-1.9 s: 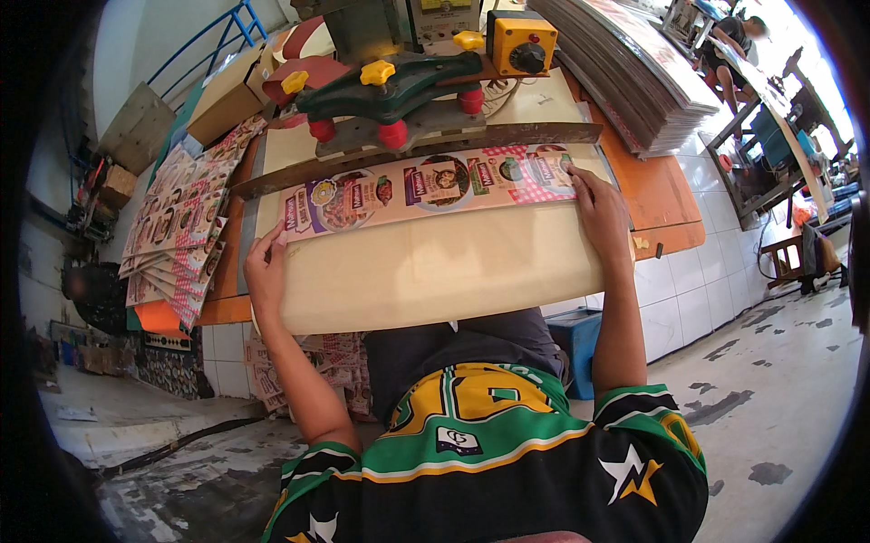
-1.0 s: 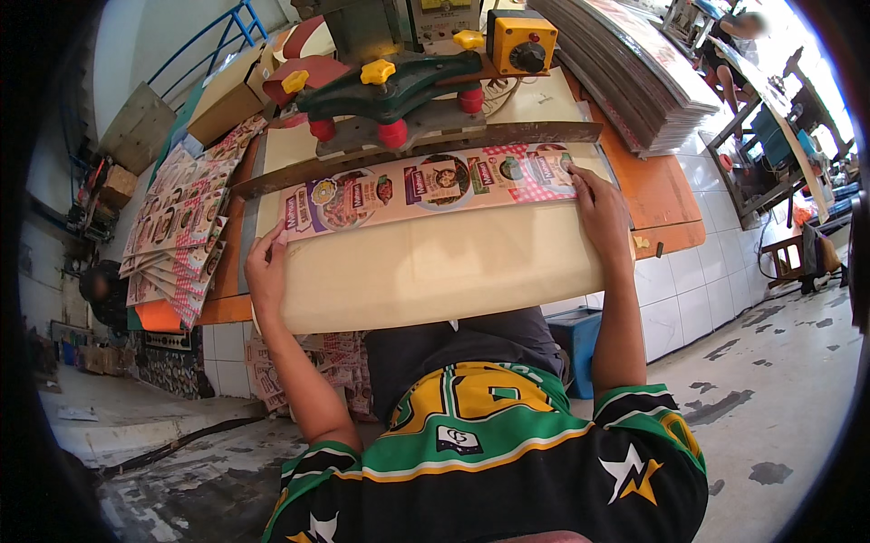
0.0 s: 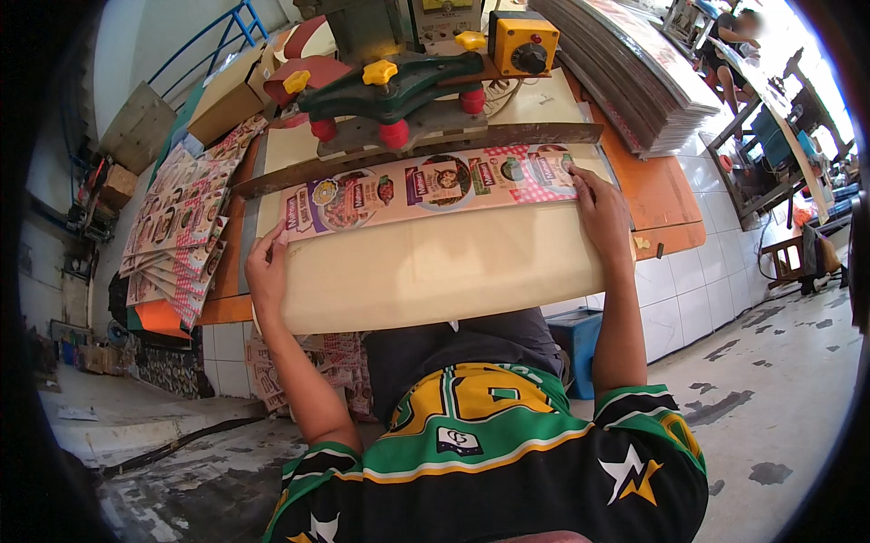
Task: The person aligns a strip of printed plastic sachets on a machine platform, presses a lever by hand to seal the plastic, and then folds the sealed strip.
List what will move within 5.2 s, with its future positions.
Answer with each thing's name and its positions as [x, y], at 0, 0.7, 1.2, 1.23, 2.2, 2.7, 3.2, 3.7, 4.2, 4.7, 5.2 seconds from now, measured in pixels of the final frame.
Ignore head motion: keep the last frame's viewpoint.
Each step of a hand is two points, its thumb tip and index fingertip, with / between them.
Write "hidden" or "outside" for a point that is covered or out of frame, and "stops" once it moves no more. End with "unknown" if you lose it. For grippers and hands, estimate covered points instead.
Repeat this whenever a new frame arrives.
left hand: [282, 235]/[280, 221] [283, 207]/[283, 196] [285, 207]/[282, 199] [284, 207]/[281, 200] [280, 207]/[277, 197] [274, 206]/[272, 197] [273, 208]/[271, 200] [277, 210]/[255, 192] [256, 220]/[235, 208] [247, 223]/[230, 219] [246, 224]/[229, 221]
right hand: [578, 180]/[574, 168] [568, 162]/[566, 154] [568, 161]/[569, 155] [568, 161]/[569, 155] [570, 161]/[567, 151] [575, 163]/[569, 145] [580, 162]/[576, 142] [594, 155]/[581, 156] [613, 153]/[597, 163] [626, 156]/[609, 152] [625, 155]/[606, 146]

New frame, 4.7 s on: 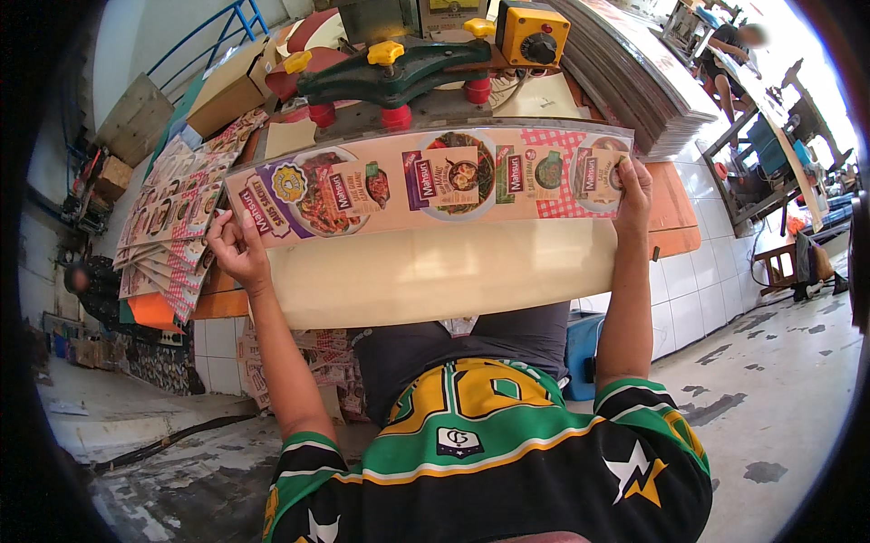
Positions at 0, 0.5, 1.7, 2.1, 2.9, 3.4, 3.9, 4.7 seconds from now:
pink printed plastic sachet strip: [430, 178] [427, 177] [421, 176] [420, 178] [442, 294] [442, 326] [458, 322] [454, 331]
left hand: [245, 216]/[228, 212] [243, 216]/[226, 213] [236, 211]/[221, 207] [234, 212]/[219, 208] [201, 330]/[192, 322] [426, 265]/[422, 244] [463, 246]/[450, 250] [456, 250]/[450, 256]
right hand: [625, 160]/[608, 156] [624, 159]/[605, 150] [607, 168]/[594, 161] [606, 167]/[593, 161] [589, 210]/[568, 189] [495, 290]/[503, 282] [480, 297]/[494, 286] [469, 305]/[484, 293]

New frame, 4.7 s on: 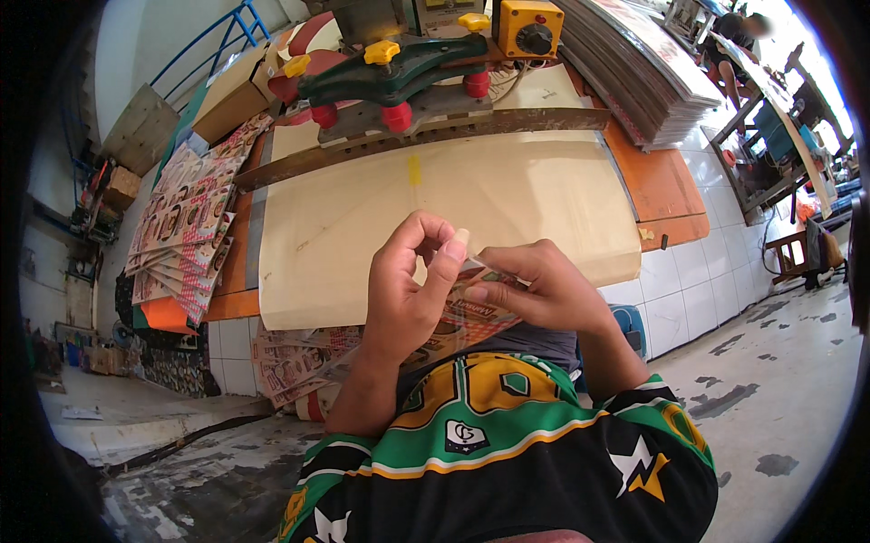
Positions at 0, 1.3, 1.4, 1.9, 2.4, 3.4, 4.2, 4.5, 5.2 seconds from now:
pink printed plastic sachet strip: [459, 323] [452, 323] [452, 323] [434, 326] [488, 313] [700, 196] [646, 206] [552, 241] [308, 247]
left hand: [459, 243]/[454, 249] [425, 259]/[443, 269] [419, 261]/[439, 274] [360, 249]/[378, 270] [209, 309]/[218, 318] [162, 374]/[164, 371] [259, 362]/[257, 344] [265, 380]/[275, 363] [357, 317]/[333, 281]
right hand: [474, 297]/[489, 285] [461, 304]/[454, 287] [457, 307]/[449, 291] [461, 322]/[474, 318] [659, 247]/[647, 238] [806, 209]/[798, 195] [766, 213]/[756, 197] [720, 206]/[706, 194] [473, 268]/[457, 242]

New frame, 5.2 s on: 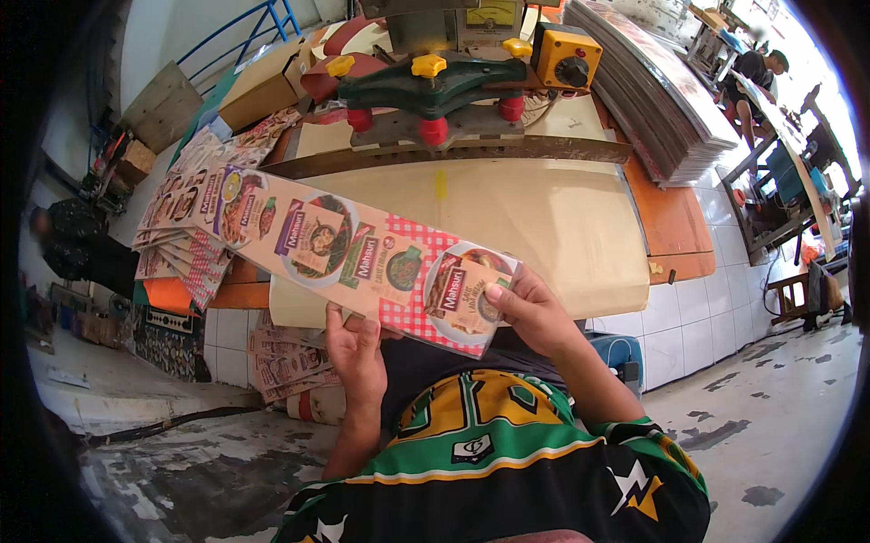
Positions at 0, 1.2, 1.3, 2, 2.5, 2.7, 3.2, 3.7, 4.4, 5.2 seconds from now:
pink printed plastic sachet strip: [333, 247] [202, 181] [202, 175] [216, 168] stops
pink printed plastic sachet strip: [652, 61] [652, 61] [652, 61] [652, 61] [652, 61] [678, 70] [683, 67] [706, 89] [733, 133] [757, 160]
left hand: [371, 322]/[349, 284] [194, 208]/[197, 217] [192, 208]/[195, 218] [247, 256]/[251, 261] [325, 277]/[328, 278] [328, 278]/[331, 279] stops
right hand: [491, 286]/[476, 259] [549, 249]/[542, 251] [548, 249]/[541, 251] [738, 152]/[738, 143] [738, 132]/[737, 143] [736, 133]/[738, 142] [742, 117]/[738, 126] [775, 160]/[770, 159] [792, 234]/[781, 221] [811, 283]/[808, 265]

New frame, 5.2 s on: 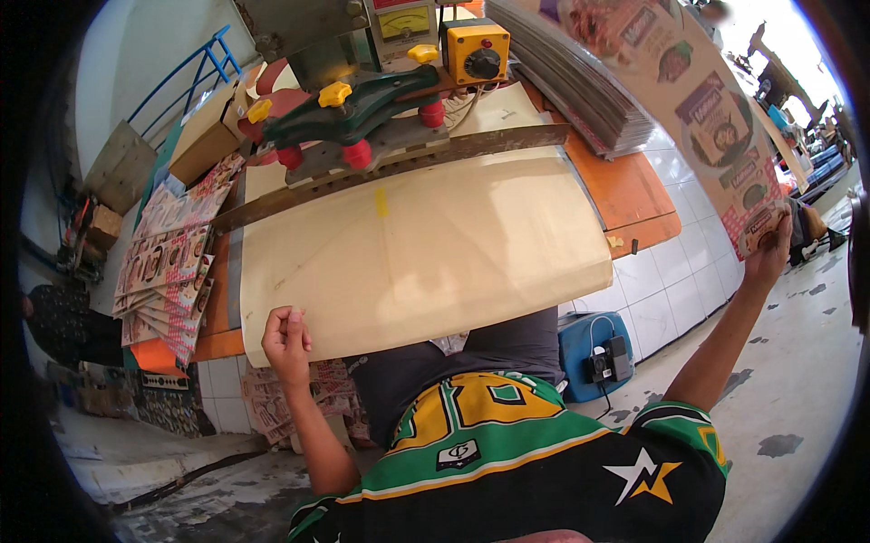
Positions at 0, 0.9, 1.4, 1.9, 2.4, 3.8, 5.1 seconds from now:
pink printed plastic sachet strip: [696, 109] [433, 260] [404, 254] [416, 252] [427, 267] [414, 229] [401, 210]
left hand: [293, 311]/[300, 316] [215, 302]/[223, 291] [203, 303]/[212, 296] [205, 299]/[211, 292] [209, 302]/[215, 303] [250, 288]/[247, 277] [262, 243]/[261, 235]
right hand: [787, 221]/[780, 203] [591, 151]/[573, 158] [555, 134]/[534, 146] [562, 142]/[541, 151] [567, 159]/[547, 166] [564, 199]/[557, 192] [535, 174]/[534, 169]

